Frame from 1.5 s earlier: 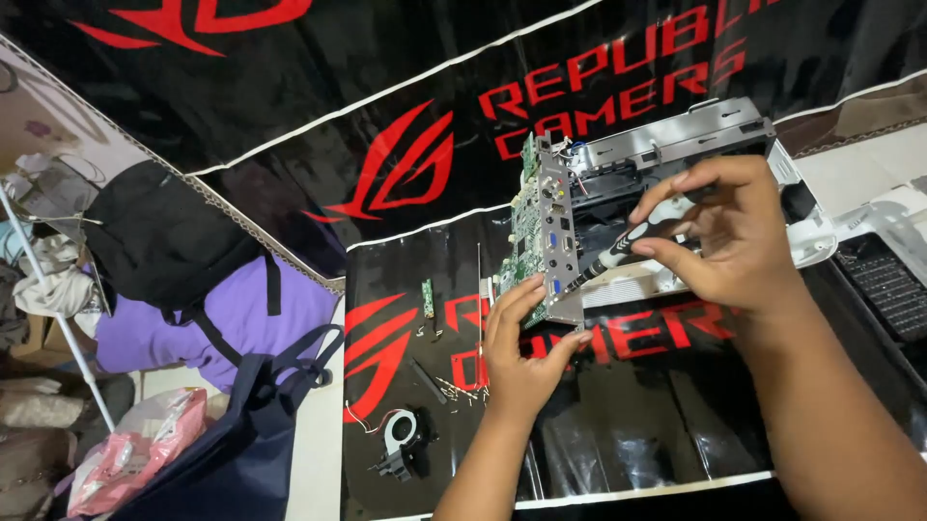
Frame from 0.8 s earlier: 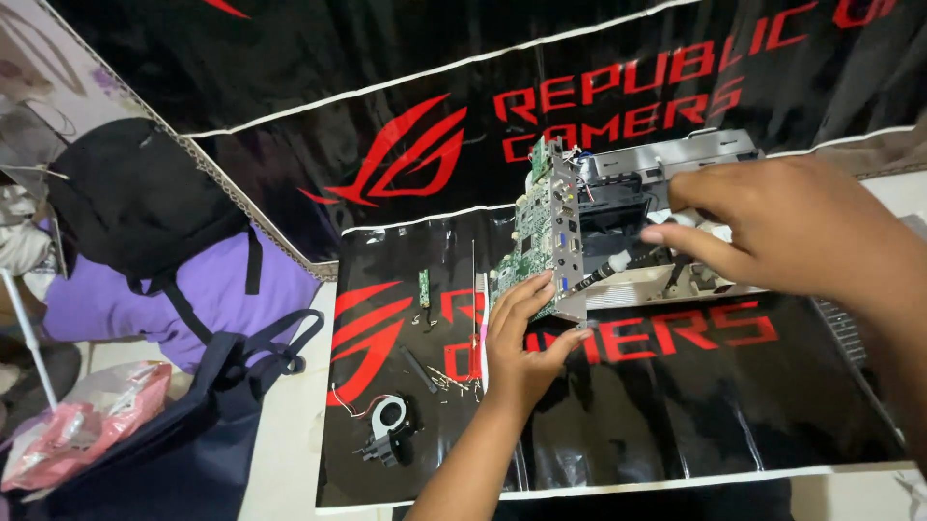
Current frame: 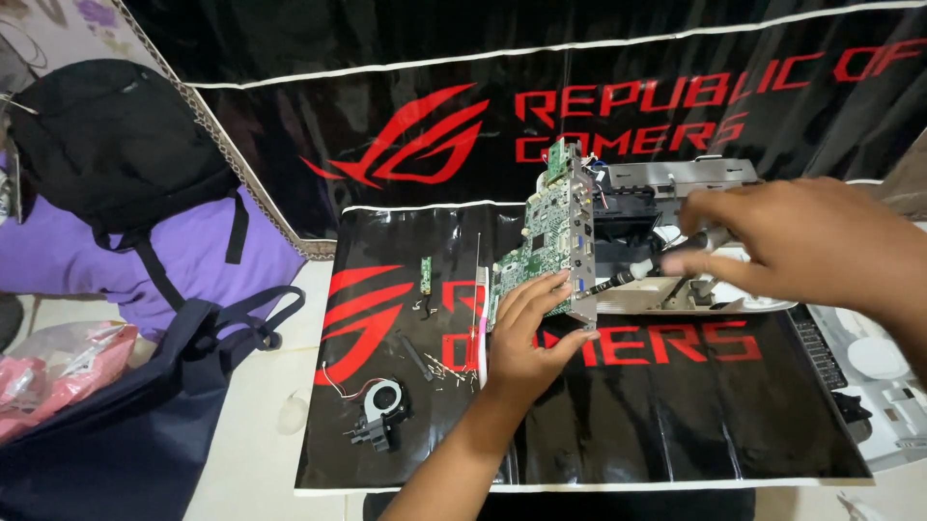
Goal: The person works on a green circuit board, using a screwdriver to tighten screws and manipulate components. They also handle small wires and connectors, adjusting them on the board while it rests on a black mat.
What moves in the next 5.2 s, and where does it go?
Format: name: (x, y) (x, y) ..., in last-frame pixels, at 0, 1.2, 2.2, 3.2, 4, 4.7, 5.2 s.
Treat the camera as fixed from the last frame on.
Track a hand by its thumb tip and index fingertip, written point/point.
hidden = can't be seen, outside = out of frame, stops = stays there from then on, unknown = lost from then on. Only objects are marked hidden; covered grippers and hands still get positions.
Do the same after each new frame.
black and silver screwdriver: (637, 271) (630, 282) (609, 281) hidden (673, 353) stops
left hand: (595, 332)/(573, 288) (593, 329)/(576, 294) (594, 329)/(572, 290) (600, 331)/(570, 284) (399, 353)/(417, 338) (414, 351)/(426, 340) (510, 375)/(508, 330)
right hand: (675, 273)/(697, 233) (659, 284)/(693, 257) (660, 276)/(647, 271) (636, 358)/(634, 351) (624, 370)/(618, 360) (638, 356)/(639, 342) (524, 393)/(513, 365)

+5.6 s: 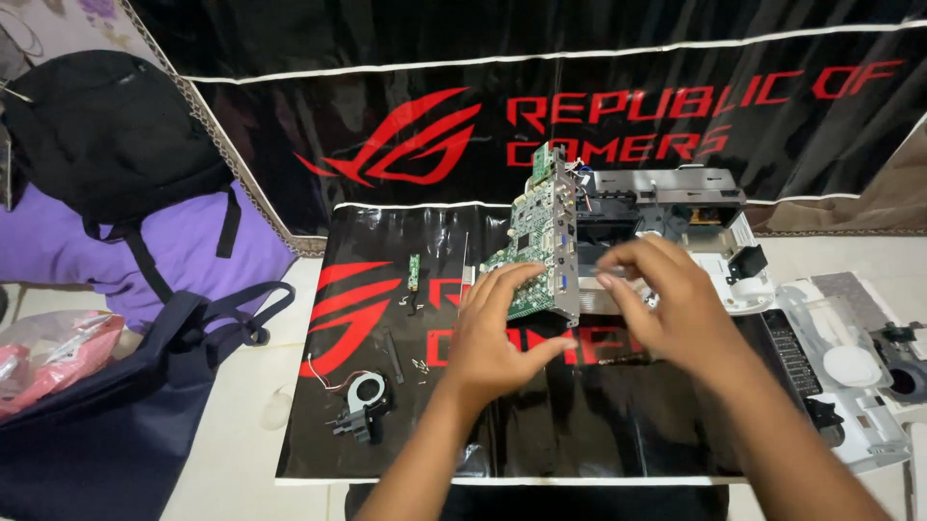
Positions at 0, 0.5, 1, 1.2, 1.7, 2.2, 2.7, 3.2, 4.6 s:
left hand: (570, 349)/(546, 271) (571, 320)/(546, 277) (555, 312)/(543, 277) (548, 311)/(543, 276) (549, 307)/(547, 269) (541, 305)/(559, 267) (539, 305)/(559, 267) (536, 302)/(545, 266) (532, 310)/(544, 275)
right hand: (601, 281)/(598, 264) (573, 272)/(572, 273) (573, 275)/(573, 270) (573, 273)/(571, 266) (574, 273)/(569, 259) (579, 284)/(579, 270) (587, 276)/(580, 267) (583, 275)/(571, 264) (582, 249)/(585, 249)

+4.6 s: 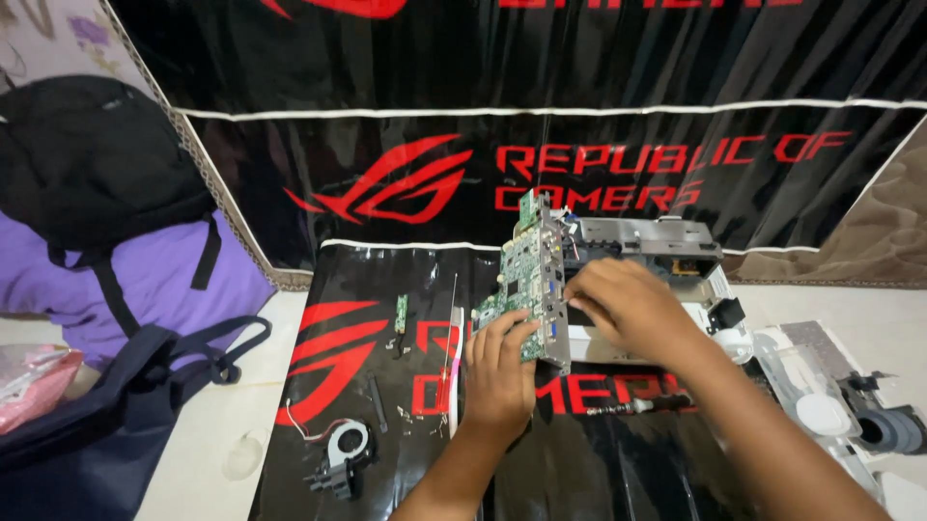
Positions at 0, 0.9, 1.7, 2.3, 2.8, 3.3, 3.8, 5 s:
left hand: (524, 361)/(537, 326) (522, 360)/(536, 328) (527, 361)/(535, 327) (527, 362)/(537, 327) (527, 362)/(537, 327) (532, 356)/(537, 327) (529, 356)/(539, 355) (515, 352)/(536, 353)
right hand: (574, 301)/(578, 301) (577, 308)/(577, 306) (565, 305)/(580, 304) (575, 308)/(584, 308) (572, 308)/(581, 306) (576, 341)/(575, 344) (551, 362)/(548, 362) (538, 350)/(525, 347)

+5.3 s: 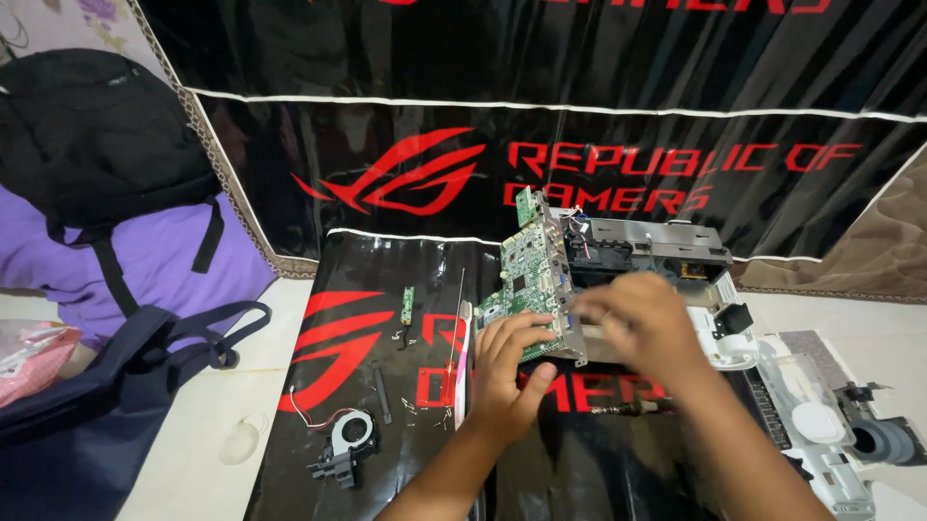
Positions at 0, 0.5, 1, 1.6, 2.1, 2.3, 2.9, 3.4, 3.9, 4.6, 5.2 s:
green circuit board with metal port panel: (535, 281) (538, 279) (536, 281) (536, 282) (537, 282) (535, 282) (531, 285) (528, 288) (528, 285) (554, 280) (581, 265)
left hand: (549, 363)/(556, 339) (559, 356)/(552, 327) (544, 353)/(549, 327) (544, 352)/(548, 327) (543, 353)/(549, 326) (543, 352)/(548, 326) (541, 352)/(547, 331) (552, 366)/(549, 335) (553, 354)/(552, 337) (546, 337)/(523, 285) (619, 222)/(617, 213)
right hand: (584, 309)/(575, 306) (582, 304)/(579, 296) (584, 300)/(579, 299) (582, 295)/(577, 298) (569, 298)/(586, 298) (564, 290)/(589, 302) (581, 307)/(589, 302) (578, 325)/(585, 310) (616, 379)/(587, 364) (591, 288)/(605, 277) (653, 217)/(633, 210)

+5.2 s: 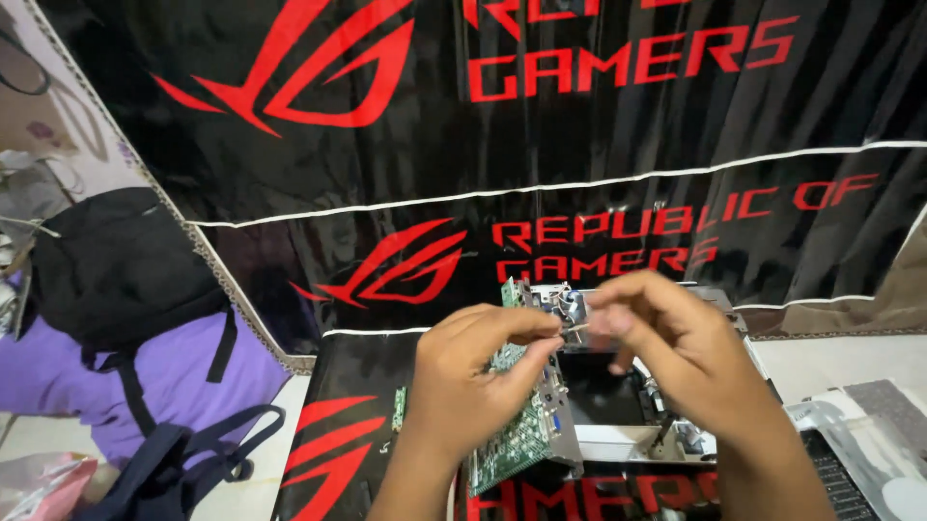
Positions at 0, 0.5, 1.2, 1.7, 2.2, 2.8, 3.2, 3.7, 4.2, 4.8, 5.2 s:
green circuit board with metal port panel: (527, 398) (527, 398) (527, 398) (527, 398) (527, 398) (521, 380) (545, 392) (532, 381) stops
small silver screw: (574, 329) (564, 330) (575, 341) (566, 348) (546, 364) (550, 371) hidden hidden hidden hidden hidden
left hand: (559, 337)/(553, 329) (549, 332)/(552, 327) (555, 338)/(560, 337) (552, 346)/(554, 340) (531, 352)/(547, 341) (496, 354)/(519, 340) (536, 339)/(527, 349) (564, 470)/(500, 372) (524, 464)/(499, 375) (524, 451)/(499, 374) (525, 456)/(500, 374)
right hand: (608, 317)/(588, 309) (580, 327)/(586, 348) (588, 330)/(591, 361) (576, 354)/(578, 352) (550, 366)/(562, 370) (552, 366)/(550, 368) (569, 371)/(556, 367) (555, 377)/(553, 387) (546, 378)/(548, 386) (551, 375)/(555, 381) (552, 378)/(571, 383)

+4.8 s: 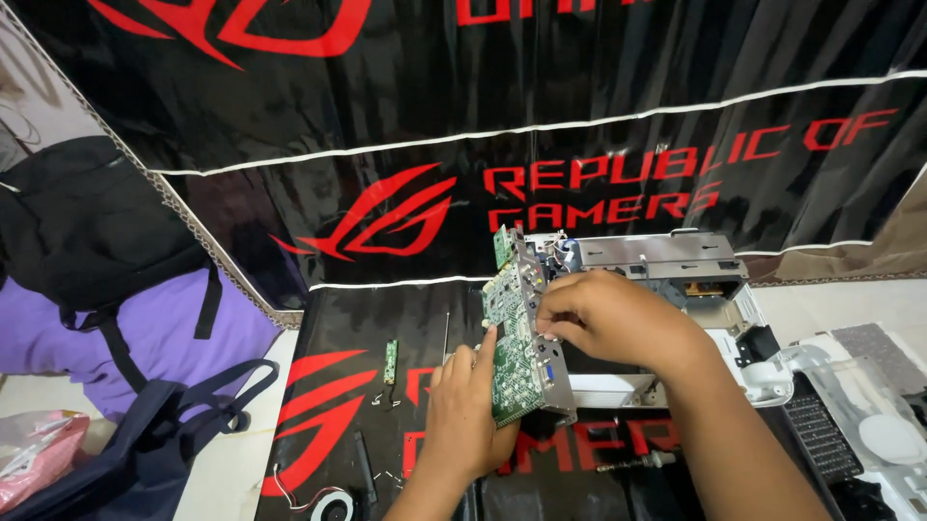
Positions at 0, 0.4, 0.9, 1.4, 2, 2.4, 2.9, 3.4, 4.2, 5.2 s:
left hand: (516, 405)/(491, 330) (517, 409)/(492, 329) (519, 414)/(491, 330) (518, 406)/(491, 331) (550, 436)/(489, 327) (539, 418)/(504, 335) (464, 386)/(462, 364) (480, 388)/(472, 367) (479, 383)/(471, 382) (484, 378)/(475, 382)
right hand: (544, 331)/(548, 336) (545, 333)/(564, 338) (541, 331)/(564, 335) (549, 330)/(560, 339) (542, 318)/(567, 337) (580, 339)/(574, 341) (517, 359)/(510, 355) (488, 374)/(493, 378) (486, 375)/(515, 374) (491, 375)/(497, 375)

